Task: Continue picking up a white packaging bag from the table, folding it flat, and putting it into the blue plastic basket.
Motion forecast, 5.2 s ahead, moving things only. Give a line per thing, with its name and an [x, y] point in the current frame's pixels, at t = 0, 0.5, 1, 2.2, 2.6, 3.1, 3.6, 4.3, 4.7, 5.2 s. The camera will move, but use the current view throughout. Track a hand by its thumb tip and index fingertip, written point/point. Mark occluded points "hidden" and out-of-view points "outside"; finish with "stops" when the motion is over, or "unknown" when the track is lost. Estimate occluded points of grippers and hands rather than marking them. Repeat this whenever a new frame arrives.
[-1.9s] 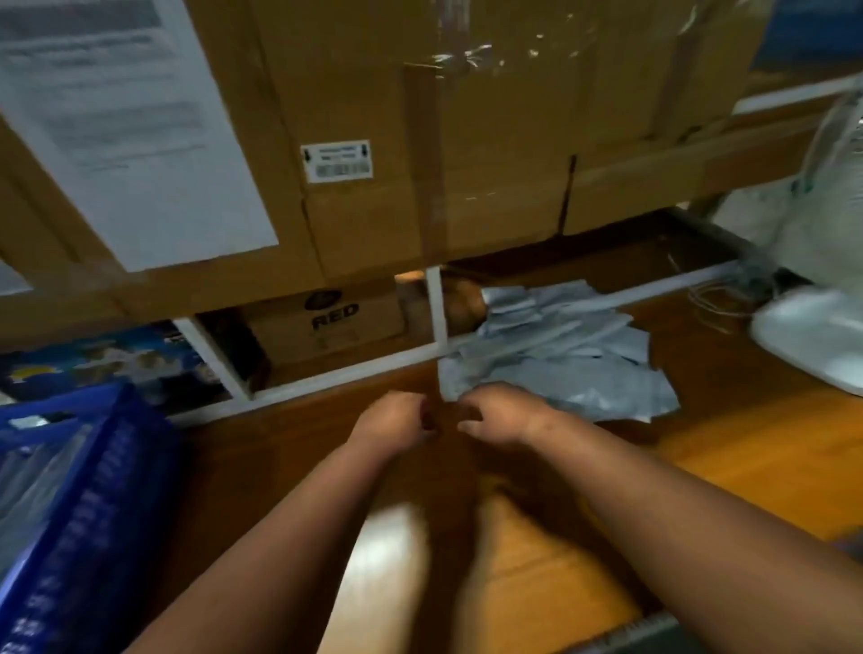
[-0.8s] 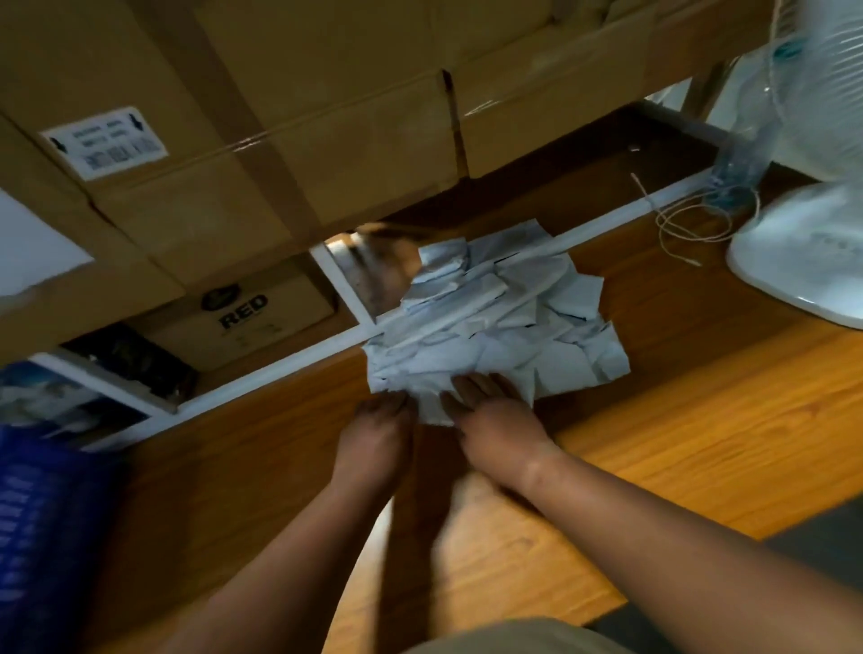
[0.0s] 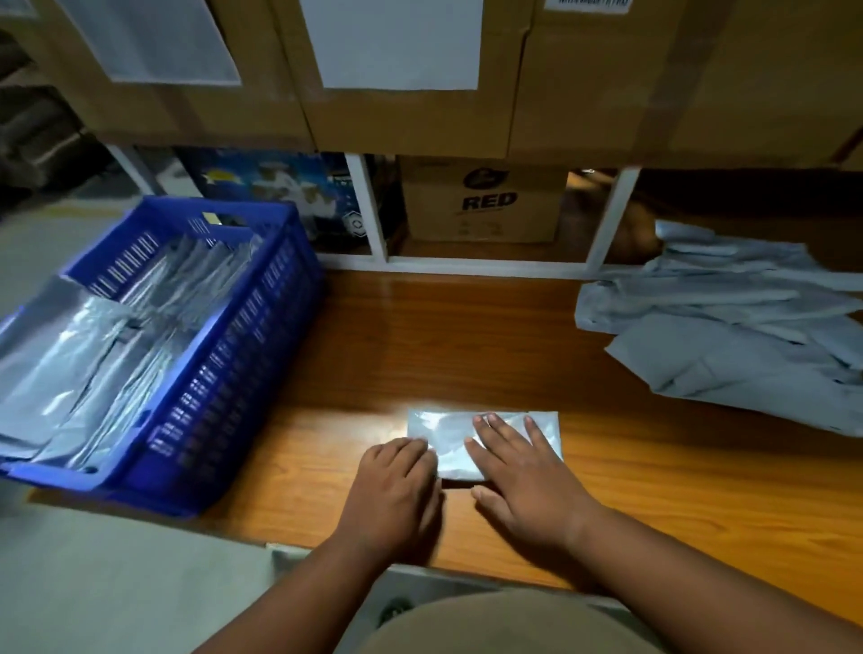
white packaging bag: [483, 445] [489, 446] [486, 447] [480, 445] [478, 448] [479, 449] [466, 439] [148, 305] [69, 359] [90, 370]
left hand: [435, 483]/[434, 459] [450, 450]/[444, 402] [448, 453]/[444, 405] [475, 442]/[470, 400] [477, 441]/[470, 400] [469, 452]/[457, 399] [441, 433]/[434, 404] [17, 353]/outside outside outside
right hand: [474, 485]/[468, 434] [449, 441]/[451, 404] [450, 442]/[456, 401] [483, 444]/[484, 400] [481, 443]/[484, 397] [502, 449]/[512, 395] [485, 434]/[487, 394] [143, 250]/[152, 253] [61, 294]/[62, 307] [40, 311]/[47, 307]

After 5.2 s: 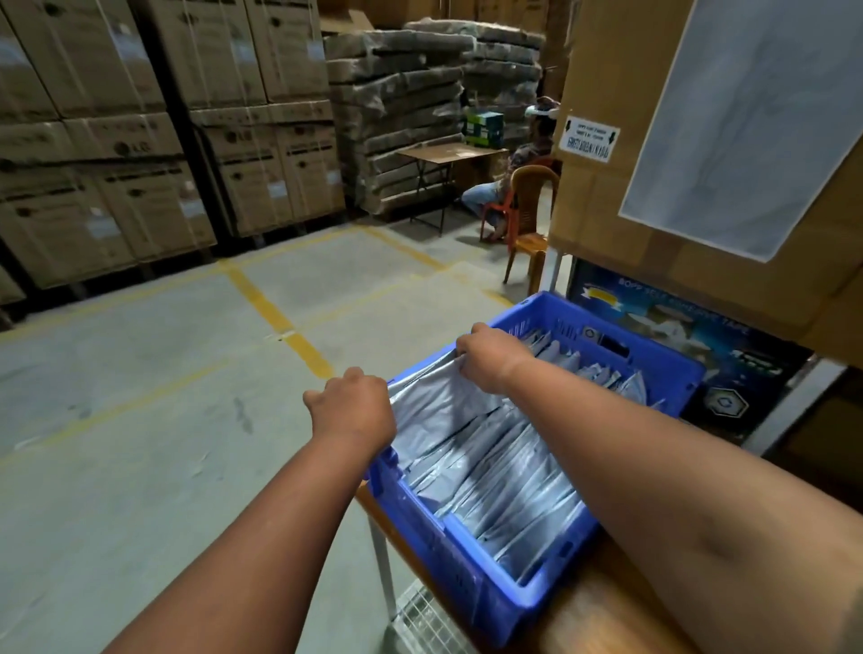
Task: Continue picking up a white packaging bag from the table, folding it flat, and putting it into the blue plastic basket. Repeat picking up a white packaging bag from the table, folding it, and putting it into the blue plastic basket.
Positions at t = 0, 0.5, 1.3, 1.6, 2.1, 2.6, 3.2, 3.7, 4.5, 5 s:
white packaging bag: [434, 407] [405, 381] stops
left hand: [370, 417]/[374, 402] [526, 413]/[509, 386] outside outside outside outside outside outside outside outside
right hand: [464, 360]/[464, 356] [518, 405]/[523, 366] outside outside outside outside outside outside outside outside

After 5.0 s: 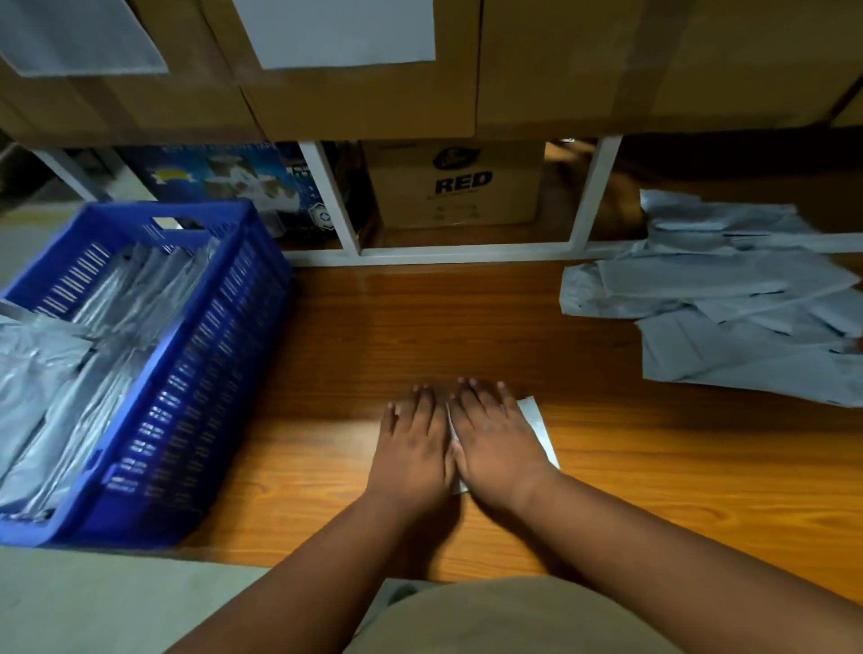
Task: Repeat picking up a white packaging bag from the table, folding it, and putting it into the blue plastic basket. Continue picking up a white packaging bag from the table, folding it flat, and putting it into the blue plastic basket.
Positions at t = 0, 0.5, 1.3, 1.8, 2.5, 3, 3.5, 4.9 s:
white packaging bag: [475, 445] [473, 443] [476, 445] [457, 454] [71, 309] outside outside hidden
left hand: [452, 447]/[438, 402] [453, 454]/[442, 397] [462, 453]/[442, 400] [456, 464]/[421, 408] [41, 338]/outside outside outside [601, 351]/[594, 334]
right hand: [451, 440]/[454, 394] [455, 439]/[456, 392] [472, 447]/[471, 394] [479, 445]/[477, 394] [155, 232]/[163, 237] [6, 319]/[21, 327] [17, 325]/[19, 323] [666, 306]/[648, 285]

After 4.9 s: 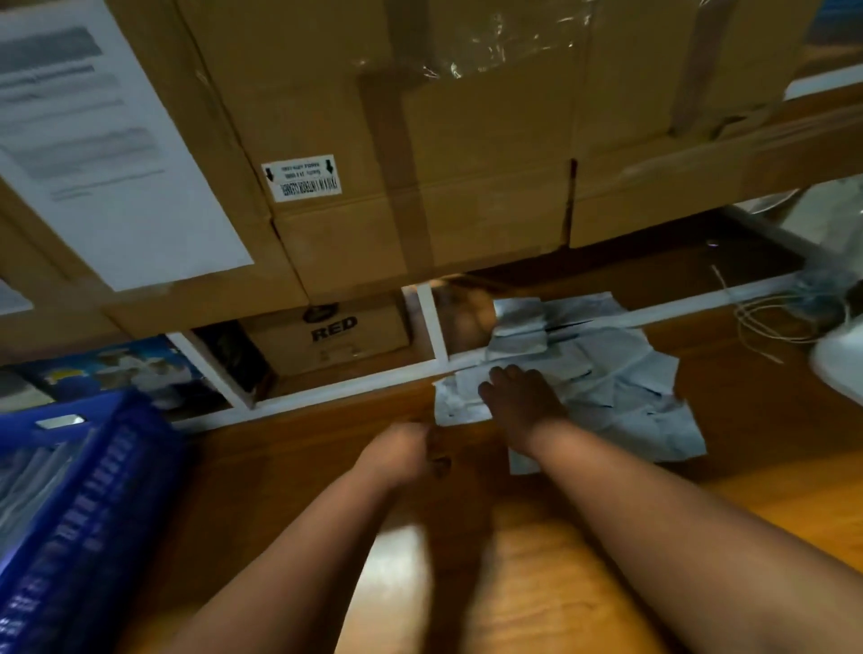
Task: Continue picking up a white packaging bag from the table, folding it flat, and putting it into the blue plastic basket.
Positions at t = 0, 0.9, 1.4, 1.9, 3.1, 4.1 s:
white packaging bag: [523, 373] [371, 554] [313, 607] [326, 603] [323, 601] [326, 594]
left hand: [447, 463]/[442, 447] [308, 612]/[303, 553] outside/[267, 595] [299, 604]/[297, 550] [325, 592]/[322, 537] [329, 590]/[323, 540]
right hand: [499, 406]/[485, 390] [347, 601]/[332, 583] [294, 644]/[295, 603] [300, 593]/[308, 548] [325, 588]/[325, 540] [331, 591]/[331, 538]

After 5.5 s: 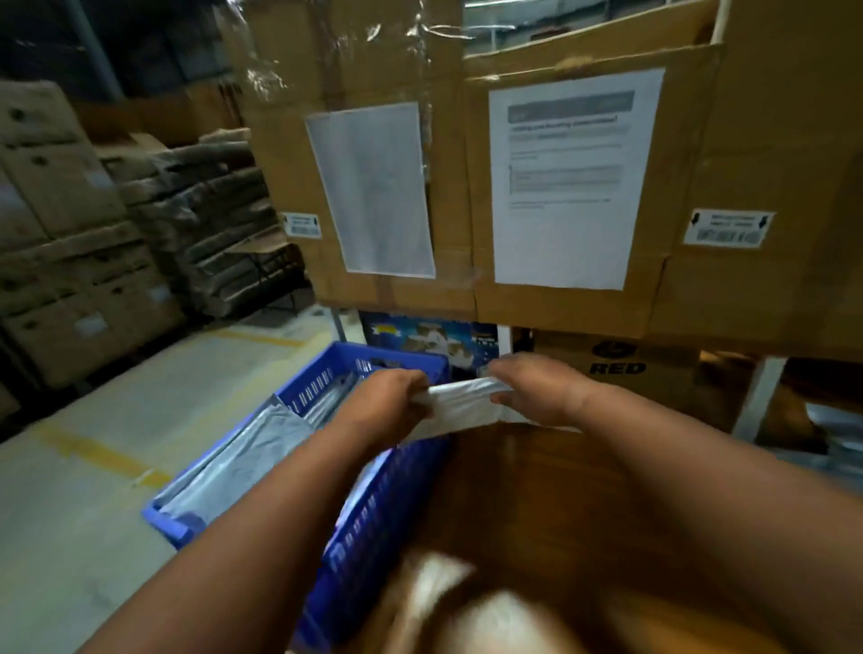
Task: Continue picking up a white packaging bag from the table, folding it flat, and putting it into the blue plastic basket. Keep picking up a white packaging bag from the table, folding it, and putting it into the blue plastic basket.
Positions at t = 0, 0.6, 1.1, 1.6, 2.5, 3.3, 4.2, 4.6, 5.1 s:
white packaging bag: [456, 407] [273, 459] [266, 481] [245, 472] stops
white packaging bag: hidden hidden hidden hidden outside [822, 564] [602, 606] [594, 630] [598, 630]
left hand: [429, 408]/[417, 406] [223, 487]/[201, 495] [188, 513]/[190, 498] [340, 451]/[333, 434] [804, 586]/[793, 548] [704, 565]/[693, 536] [570, 604]/[562, 569] [596, 643]/[592, 585] [620, 652]/[605, 578]
right hand: [490, 398]/[484, 390] [286, 415]/[281, 421] [266, 445]/[265, 434] [335, 435]/[339, 419] [852, 554]/[835, 524] [759, 630]/[750, 608] [573, 583]/[576, 555] [600, 619]/[607, 571] [610, 627]/[611, 566]

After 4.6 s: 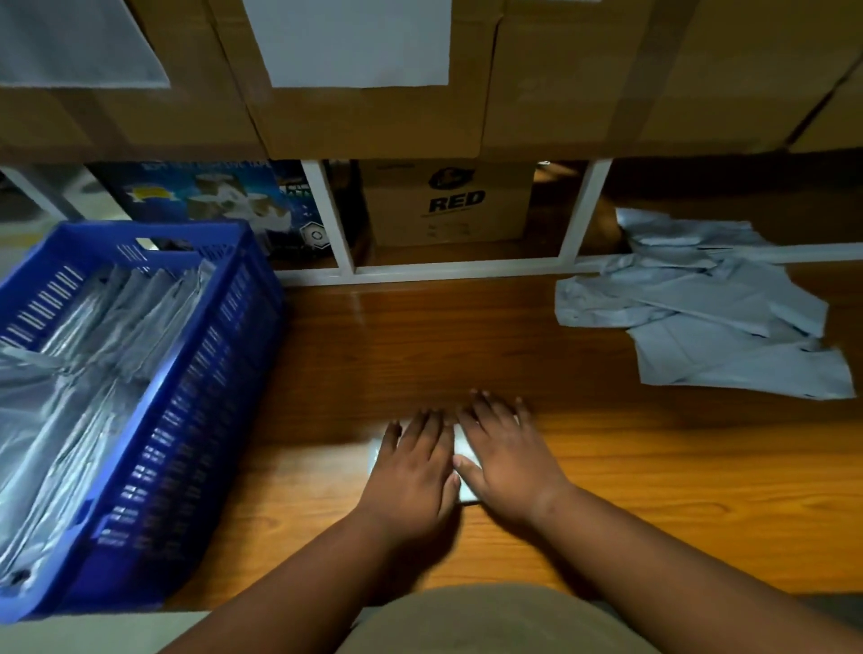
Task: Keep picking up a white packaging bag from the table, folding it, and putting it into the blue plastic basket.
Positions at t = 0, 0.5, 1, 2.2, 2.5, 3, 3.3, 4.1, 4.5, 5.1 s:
white packaging bag: [452, 464] [454, 465] [455, 465] [453, 466] [464, 465] [461, 462] [459, 464] [466, 460] [447, 467] [272, 372]
left hand: [454, 474]/[448, 426] [475, 473]/[458, 416] [471, 473]/[457, 416] [437, 475]/[415, 423] [415, 475]/[399, 426] [414, 475]/[399, 429] [417, 476]/[399, 425] [440, 473]/[411, 418] [437, 482]/[414, 421] [228, 396]/[185, 389]
right hand: [456, 454]/[460, 408] [465, 456]/[463, 403] [460, 458]/[463, 404] [454, 457]/[464, 410] [418, 465]/[418, 414] [420, 468]/[421, 420] [423, 467]/[423, 417] [462, 471]/[463, 413] [464, 474]/[451, 412] [310, 347]/[316, 335]

